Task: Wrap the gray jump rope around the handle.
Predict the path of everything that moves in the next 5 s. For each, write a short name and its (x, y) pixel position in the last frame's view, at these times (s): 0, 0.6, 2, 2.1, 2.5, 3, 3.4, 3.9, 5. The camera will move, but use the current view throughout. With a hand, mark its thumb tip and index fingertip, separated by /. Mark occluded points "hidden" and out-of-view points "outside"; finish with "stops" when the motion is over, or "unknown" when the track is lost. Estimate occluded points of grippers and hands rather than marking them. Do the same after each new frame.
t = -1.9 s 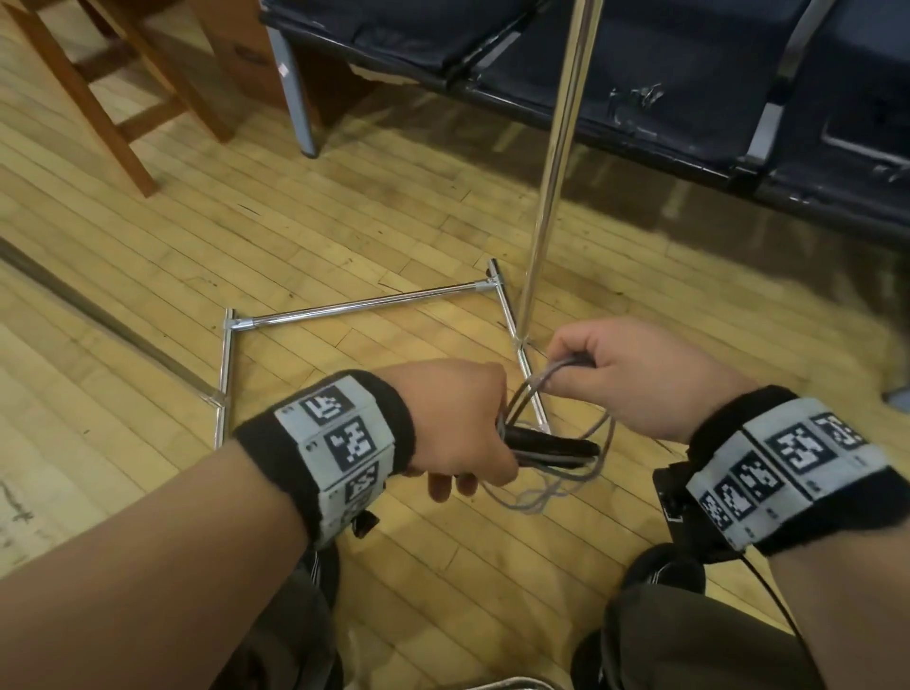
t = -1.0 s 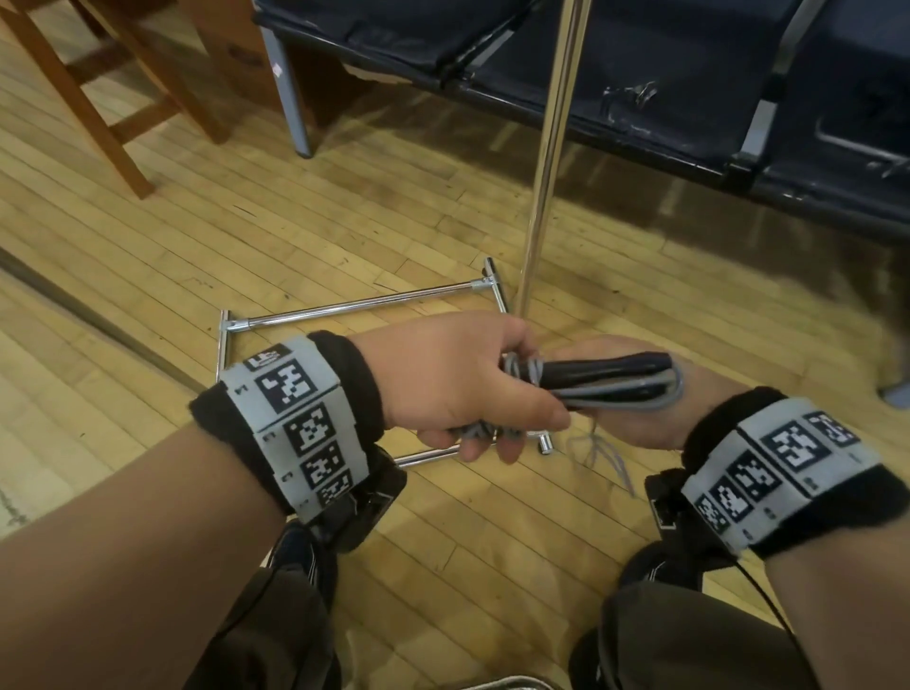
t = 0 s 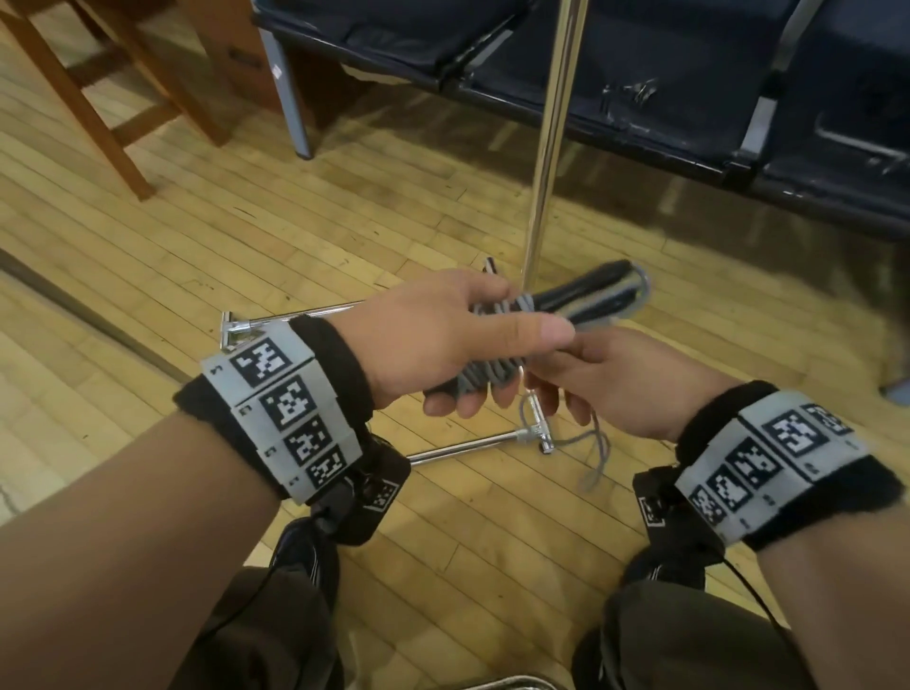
gray jump rope with black handles: (519, 316) (490, 329) (500, 331) (499, 305) (533, 338) (530, 422) (491, 330) (513, 343) (528, 398)
left hand: (568, 322)/(551, 339) (501, 349)/(480, 333) (510, 350)/(517, 329) (512, 326)/(518, 298) (565, 315)/(579, 320) (552, 426)/(510, 426) (513, 287)/(511, 305) (573, 303)/(552, 332) (539, 418)/(548, 428)
right hand: (528, 351)/(534, 386) (521, 344)/(517, 369) (551, 323)/(562, 349) (547, 333)/(556, 350) (555, 338)/(558, 376) (542, 369)/(553, 385) (531, 332)/(535, 356) (533, 349)/(538, 376) (535, 368)/(541, 367)

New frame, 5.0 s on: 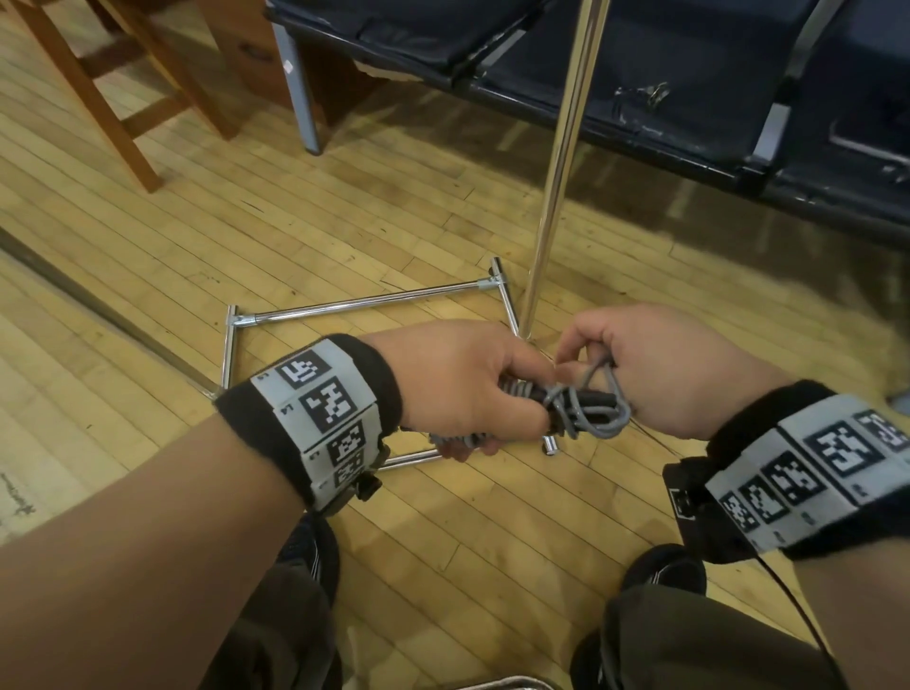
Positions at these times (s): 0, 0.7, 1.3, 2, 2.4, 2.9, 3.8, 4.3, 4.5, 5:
gray jump rope with black handles: (540, 398) (555, 393) (551, 343) (548, 340) (540, 443) (514, 367) (504, 351) (509, 347) (510, 349) (502, 338)
left hand: (552, 419)/(561, 429) (622, 423)/(545, 429) (582, 372)/(585, 368) (578, 369)/(586, 365) (542, 462)/(528, 438) (562, 331)/(550, 323) (527, 290)/(538, 306) (522, 278)/(541, 315) (526, 284)/(545, 320) (523, 284)/(537, 300)
right hand: (547, 369)/(553, 368) (602, 366)/(579, 366) (555, 390)/(532, 396) (557, 399)/(560, 407) (561, 383)/(551, 386) (575, 311)/(577, 330) (585, 281)/(564, 266) (584, 270)/(567, 249) (583, 275)/(570, 257) (573, 303)/(562, 303)

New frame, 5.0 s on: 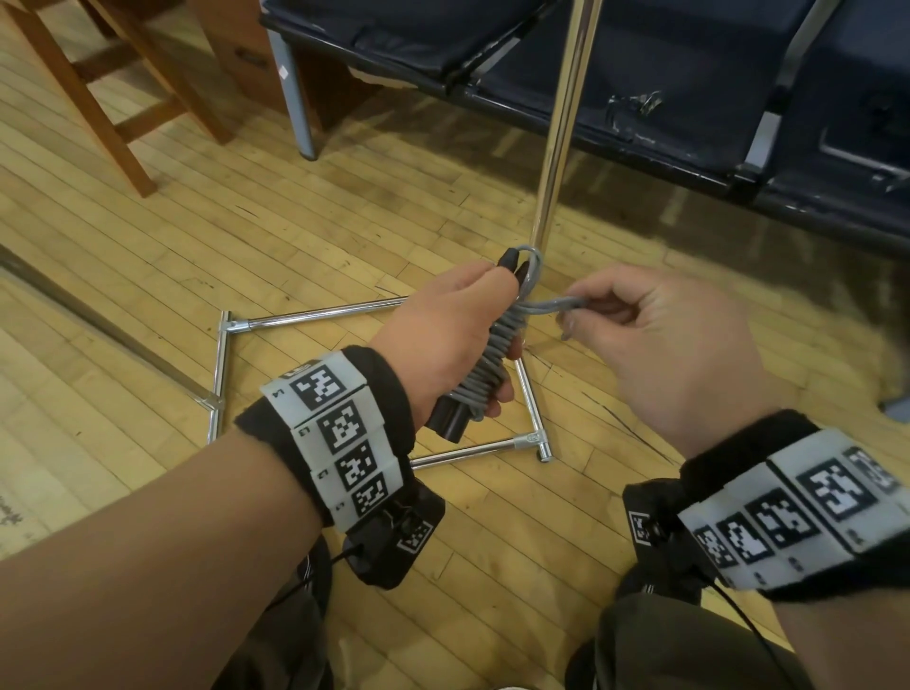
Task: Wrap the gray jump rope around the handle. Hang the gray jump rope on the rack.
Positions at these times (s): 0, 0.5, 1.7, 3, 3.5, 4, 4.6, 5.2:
gray jump rope with black handles: (492, 349) (491, 355) (484, 414) (492, 403) (481, 363) (483, 355) (521, 338) (514, 341)
left hand: (513, 295)/(527, 311) (513, 294)/(528, 310) (521, 355)/(519, 394) (546, 305)/(529, 383) (534, 293)/(527, 335) (525, 273)/(525, 325) (546, 346)/(530, 356) (552, 363)/(536, 321)
right hand: (563, 314)/(552, 313) (551, 329)/(546, 332) (538, 347)/(521, 357) (529, 335)/(515, 343) (544, 324)/(538, 331) (608, 274)/(597, 273) (574, 281)/(547, 309) (565, 275)/(544, 284)

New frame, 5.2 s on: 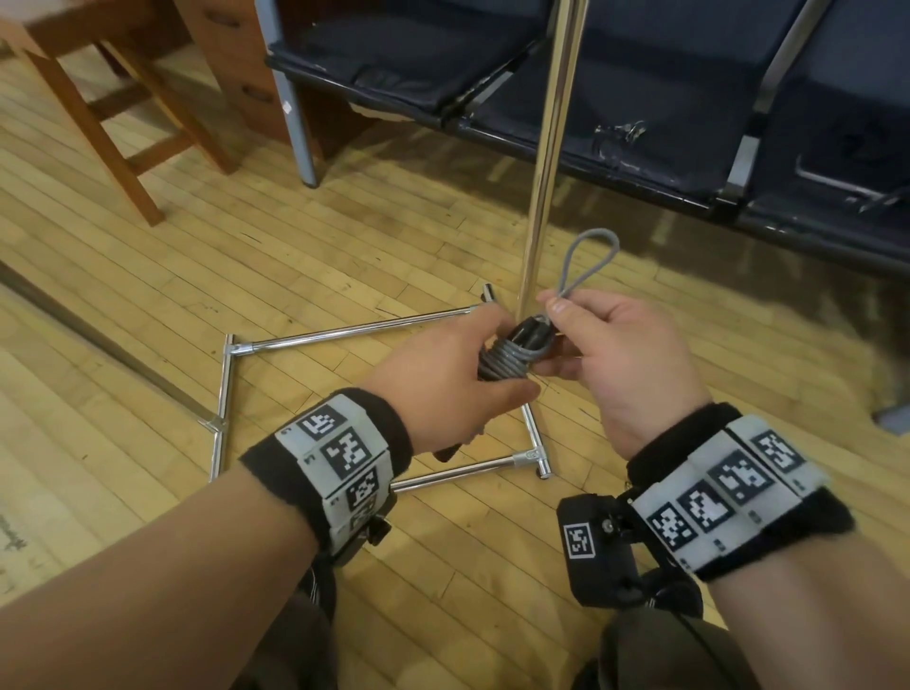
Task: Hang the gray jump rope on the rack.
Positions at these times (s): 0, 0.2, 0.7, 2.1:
gray jump rope with black handles: (505, 361) (495, 368) (269, 128) hidden
left hand: (541, 382)/(525, 342) (553, 399)/(527, 347) outside unknown
right hand: (551, 299)/(532, 308) (544, 281)/(534, 281) outside unknown

